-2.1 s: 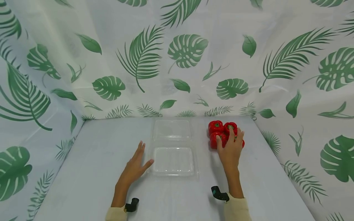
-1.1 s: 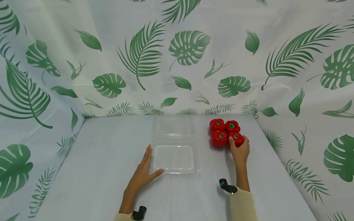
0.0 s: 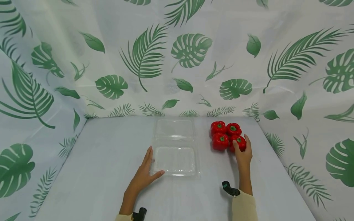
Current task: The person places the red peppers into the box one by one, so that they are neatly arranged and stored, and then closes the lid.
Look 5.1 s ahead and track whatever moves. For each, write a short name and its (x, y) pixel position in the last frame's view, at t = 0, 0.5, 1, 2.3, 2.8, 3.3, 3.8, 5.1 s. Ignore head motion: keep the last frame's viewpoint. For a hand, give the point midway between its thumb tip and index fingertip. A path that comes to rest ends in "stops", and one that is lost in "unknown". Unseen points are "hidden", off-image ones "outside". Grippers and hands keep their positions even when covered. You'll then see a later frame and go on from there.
red bell pepper: (238, 144) (238, 143) (241, 143) (206, 137) (188, 144) (178, 148) (170, 149) (166, 148)
right hand: (246, 137) (243, 138) (246, 139) (210, 137) (193, 143) (182, 147) (174, 148) (173, 147)

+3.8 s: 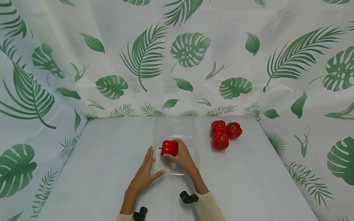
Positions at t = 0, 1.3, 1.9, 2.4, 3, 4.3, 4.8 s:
right hand: (174, 147) (174, 147) (174, 147) (174, 147) (174, 148) (208, 130) (229, 134)

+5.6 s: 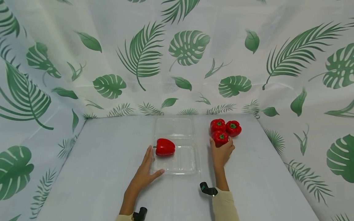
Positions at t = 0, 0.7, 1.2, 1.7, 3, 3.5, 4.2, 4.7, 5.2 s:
red bell pepper: (220, 139) (220, 140) (219, 140) (214, 139) (190, 141) (188, 144) (186, 146) stops
right hand: (226, 138) (226, 140) (226, 139) (221, 136) (196, 140) (193, 142) (190, 145) stops

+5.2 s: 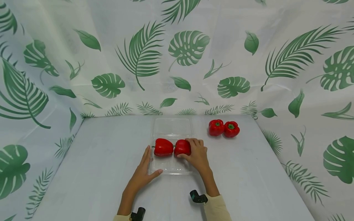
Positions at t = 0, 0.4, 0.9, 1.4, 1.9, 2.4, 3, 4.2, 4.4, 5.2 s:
red bell pepper: (231, 129) (231, 129) (231, 129) (231, 129) (231, 129) (231, 129) (231, 129) (232, 129) (232, 131) (236, 135)
right hand: (188, 147) (188, 147) (189, 147) (190, 147) (190, 147) (191, 145) (225, 139) (236, 132) (237, 132) (244, 134)

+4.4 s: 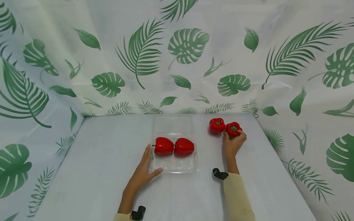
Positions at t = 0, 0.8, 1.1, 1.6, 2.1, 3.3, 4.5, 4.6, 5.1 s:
red bell pepper: (233, 130) (236, 134) (238, 135) (236, 138) (231, 138) (207, 140) (174, 155) (172, 155) (165, 158)
right hand: (238, 131) (244, 132) (247, 133) (249, 132) (244, 132) (215, 136) (178, 153) (177, 154) (170, 157)

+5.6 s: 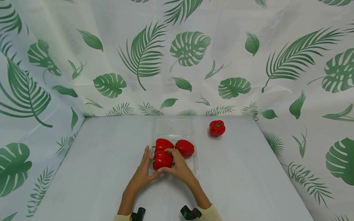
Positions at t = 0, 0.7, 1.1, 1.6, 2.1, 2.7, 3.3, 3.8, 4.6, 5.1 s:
right hand: (167, 160) (168, 161) (169, 160) (169, 160) (168, 161) (168, 161) (195, 140) (224, 131) (224, 127) (224, 127)

